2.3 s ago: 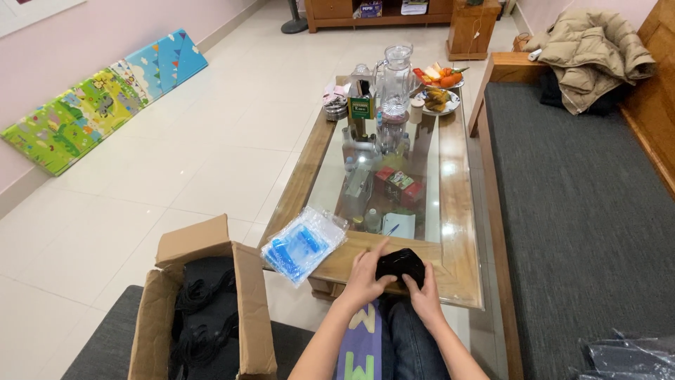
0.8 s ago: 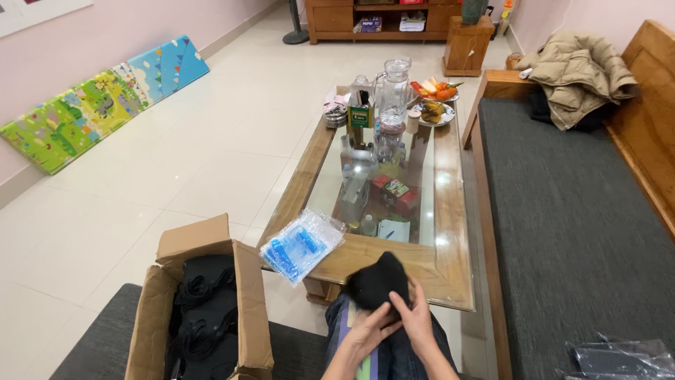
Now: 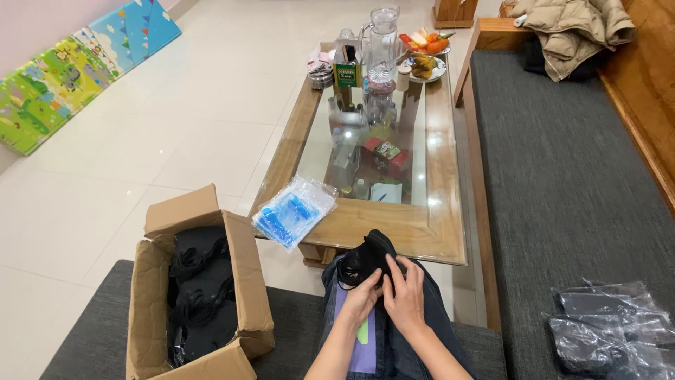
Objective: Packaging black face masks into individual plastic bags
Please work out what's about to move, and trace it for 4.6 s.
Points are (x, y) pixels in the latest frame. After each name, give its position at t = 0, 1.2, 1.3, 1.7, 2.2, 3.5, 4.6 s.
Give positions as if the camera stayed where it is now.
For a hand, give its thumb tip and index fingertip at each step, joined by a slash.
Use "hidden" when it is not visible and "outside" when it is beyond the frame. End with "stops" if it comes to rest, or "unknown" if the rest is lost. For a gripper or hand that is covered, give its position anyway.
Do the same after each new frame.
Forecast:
right hand: (387, 275)/(388, 254) (420, 246)/(430, 238) (420, 246)/(433, 239) (404, 265)/(401, 258) (392, 276)/(396, 255) (389, 281)/(396, 259) (420, 247)/(427, 248)

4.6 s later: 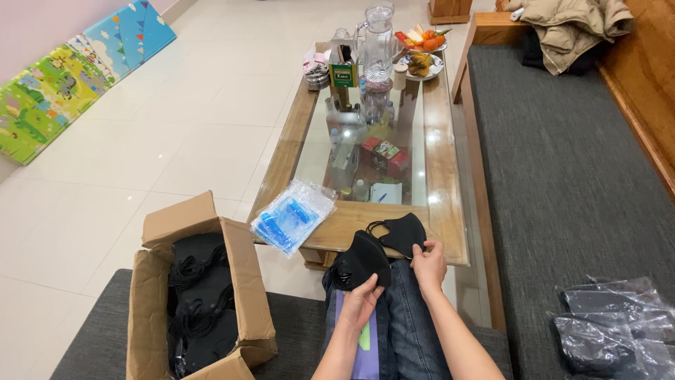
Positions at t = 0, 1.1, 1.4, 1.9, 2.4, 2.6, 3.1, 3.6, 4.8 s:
right hand: (417, 245)/(424, 245) (390, 270)/(394, 256) (390, 272)/(394, 253) (390, 272)/(395, 260) (390, 274)/(394, 261) (389, 274)/(390, 270) (389, 273)/(391, 270) (409, 246)/(413, 251) (397, 262)/(402, 249)

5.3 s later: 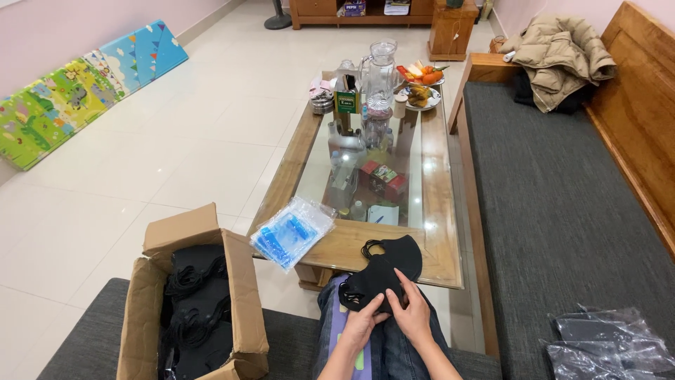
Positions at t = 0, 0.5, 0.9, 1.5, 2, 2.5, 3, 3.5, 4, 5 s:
black face mask: hidden hidden hidden hidden (385, 271) (401, 253) stops
right hand: (389, 291)/(395, 268) (390, 292)/(396, 272) (390, 293)/(395, 281) (393, 296)/(391, 289) (394, 283)/(393, 278) (414, 259)/(416, 261) (417, 258)/(418, 266) (414, 264)/(424, 258) (383, 292)/(390, 270) (388, 295)/(390, 280)

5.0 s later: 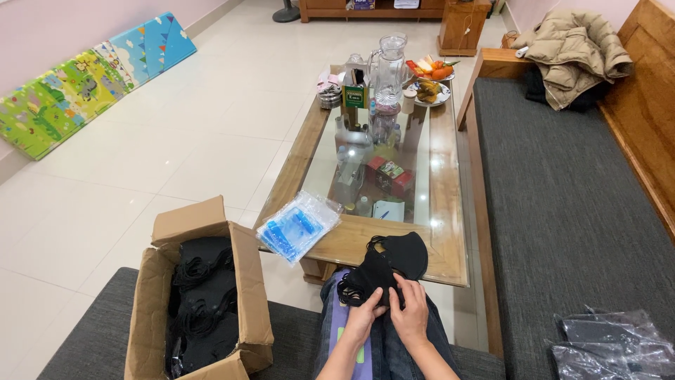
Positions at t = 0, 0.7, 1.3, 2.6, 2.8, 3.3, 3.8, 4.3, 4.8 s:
right hand: (392, 289)/(394, 274) (391, 290)/(394, 275) (388, 292)/(398, 271) (416, 262)/(428, 254) (415, 261)/(419, 254) (390, 284)/(395, 269) (393, 289)/(398, 268) (394, 290)/(398, 270) (394, 291)/(396, 275)

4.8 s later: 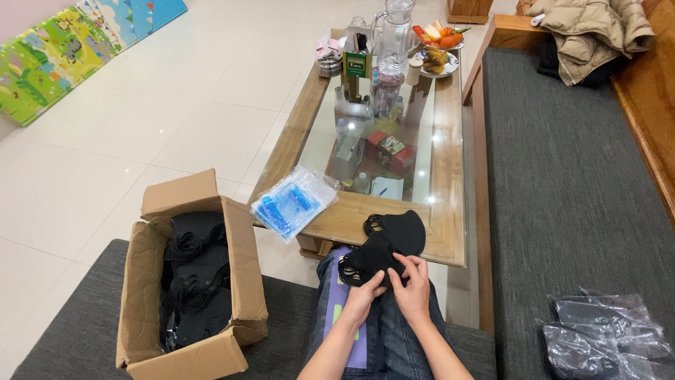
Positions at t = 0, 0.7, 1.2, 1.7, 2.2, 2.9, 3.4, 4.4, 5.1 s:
black face mask: hidden hidden (389, 235) (404, 230) stops
right hand: (391, 270)/(394, 254) (390, 273)/(390, 268) (404, 248)/(408, 247) (415, 241)/(420, 242) (413, 242)/(419, 240) (392, 267)/(398, 247) (392, 268)/(396, 250) (391, 271)/(394, 253) (393, 272)/(397, 255)

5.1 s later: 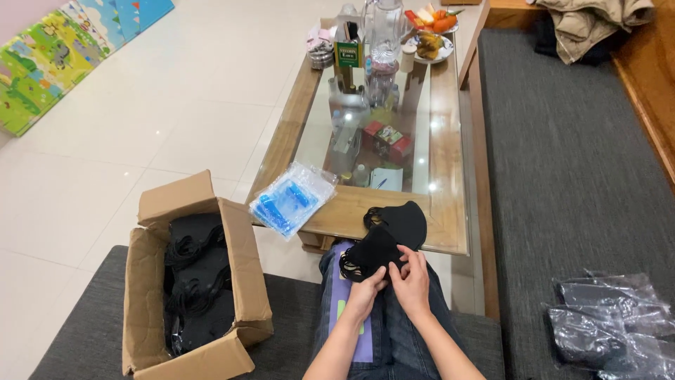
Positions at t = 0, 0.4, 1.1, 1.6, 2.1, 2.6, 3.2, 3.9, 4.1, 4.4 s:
right hand: (394, 264)/(397, 247) (391, 268)/(390, 261) (409, 238)/(412, 237) (417, 234)/(422, 228) (416, 235)/(418, 226) (390, 264)/(396, 242) (393, 264)/(399, 243) (395, 265)/(398, 250) (394, 264)/(398, 263) (395, 267)/(394, 263)

